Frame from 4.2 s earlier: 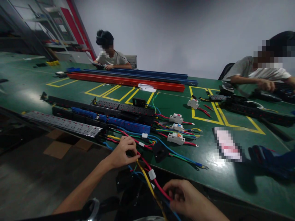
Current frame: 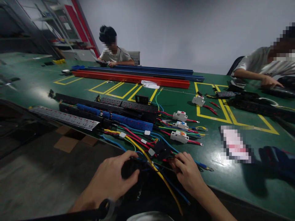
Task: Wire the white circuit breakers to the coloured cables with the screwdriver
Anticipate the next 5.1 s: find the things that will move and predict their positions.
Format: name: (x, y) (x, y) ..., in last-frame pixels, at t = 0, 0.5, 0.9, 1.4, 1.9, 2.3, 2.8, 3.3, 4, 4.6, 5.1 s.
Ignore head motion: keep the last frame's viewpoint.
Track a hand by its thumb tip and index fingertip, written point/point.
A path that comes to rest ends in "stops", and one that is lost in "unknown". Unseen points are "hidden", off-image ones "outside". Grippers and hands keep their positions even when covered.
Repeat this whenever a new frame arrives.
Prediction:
bunch of red, yellow and blue cables: (145, 152) (151, 158) (150, 158) (146, 151) (145, 151) (155, 161) (150, 151) (149, 151) (148, 150) stops
black end cap: (130, 168) (138, 158) (138, 155) (124, 158) (124, 160) stops
left hand: (136, 169)/(138, 159) (143, 138)/(138, 138) (153, 131)/(146, 137) (137, 154)/(136, 152) (142, 164)/(148, 159) (159, 166)/(161, 148) (164, 168)/(166, 164) (164, 171)/(172, 163) (169, 164)/(173, 161) (167, 166)/(169, 164) (168, 167)/(170, 165)
right hand: (174, 162)/(170, 163) (174, 162)/(170, 163) (174, 161)/(170, 162) (174, 162)/(170, 162) (175, 165)/(170, 158) (179, 169)/(175, 165) (181, 162)/(180, 160) (181, 164)/(184, 166) (180, 165)/(181, 167) (192, 146)/(192, 149) (196, 105)/(205, 97)

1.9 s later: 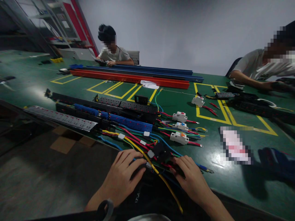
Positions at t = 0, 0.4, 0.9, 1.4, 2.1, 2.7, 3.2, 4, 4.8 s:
white circuit breaker: (198, 101) (198, 101) (198, 101) (198, 101) (198, 101) (198, 101) (198, 101) (199, 98) (185, 158)
bunch of red, yellow and blue cables: (144, 153) (154, 163) (150, 153) (149, 153) (147, 152) stops
left hand: (141, 167)/(147, 162) (159, 168)/(161, 150) (164, 171)/(166, 166) (164, 174)/(172, 165) (169, 166)/(173, 163) (167, 168)/(169, 166) (168, 170)/(170, 167) (168, 170)/(170, 168) (171, 173)/(168, 169)
right hand: (175, 167)/(170, 160) (179, 172)/(176, 167) (181, 164)/(181, 162) (181, 166)/(184, 168) (180, 167)/(181, 170) (193, 148)/(193, 151) (196, 105)/(205, 97) (205, 99)/(206, 96) (192, 160)/(187, 152)

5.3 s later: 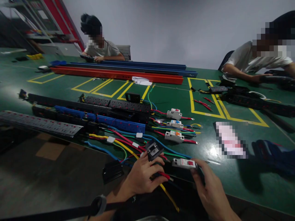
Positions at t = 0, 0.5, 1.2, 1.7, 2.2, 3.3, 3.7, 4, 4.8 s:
white circuit breaker: (184, 163) (181, 164) (183, 160) (184, 161) (183, 165) (184, 165) (184, 167) (189, 168) (185, 161)
black square module: (154, 149) (155, 150) (155, 146) (155, 146) (155, 145) (156, 140) stops
left hand: (166, 178)/(163, 174) (166, 181)/(163, 173) (159, 157)/(167, 152) (160, 155)/(168, 151) (161, 157)/(169, 152) (164, 156)/(169, 153) stops
right hand: (194, 169)/(191, 161) (191, 169)/(188, 160) (188, 166)/(189, 157) (189, 166)/(189, 158) (196, 171)/(189, 166) (190, 171)/(189, 164) (192, 172)/(190, 166) (195, 174)/(194, 168) (191, 164)/(189, 155)

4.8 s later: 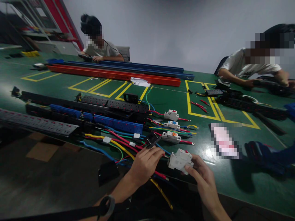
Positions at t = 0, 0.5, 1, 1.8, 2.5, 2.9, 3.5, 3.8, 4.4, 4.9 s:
black square module: (152, 141) (153, 141) (153, 140) (153, 142) (153, 141) (151, 149) stops
left hand: (161, 155)/(165, 152) (161, 155)/(166, 152) (161, 155)/(165, 152) (161, 156)/(166, 152) (159, 156)/(166, 153) (162, 178)/(166, 171) (157, 172)/(163, 169) (156, 165)/(162, 161) (157, 162)/(162, 158) (154, 165)/(160, 161)
right hand: (186, 164)/(184, 155) (187, 163)/(185, 155) (186, 164)/(185, 156) (184, 164)/(183, 153) (179, 166)/(179, 155) (180, 165)/(181, 155) (180, 164)/(182, 155) (180, 164)/(181, 154) (180, 165)/(180, 153) (181, 164)/(178, 153)

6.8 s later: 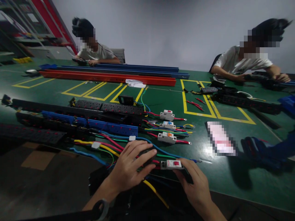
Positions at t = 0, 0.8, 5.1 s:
bunch of red, yellow and blue cables: (121, 153) (121, 153) (129, 160)
black square module: (146, 153) (141, 143) (144, 151)
left hand: (151, 162)/(155, 152) (141, 142)/(140, 130) (158, 165)/(162, 157)

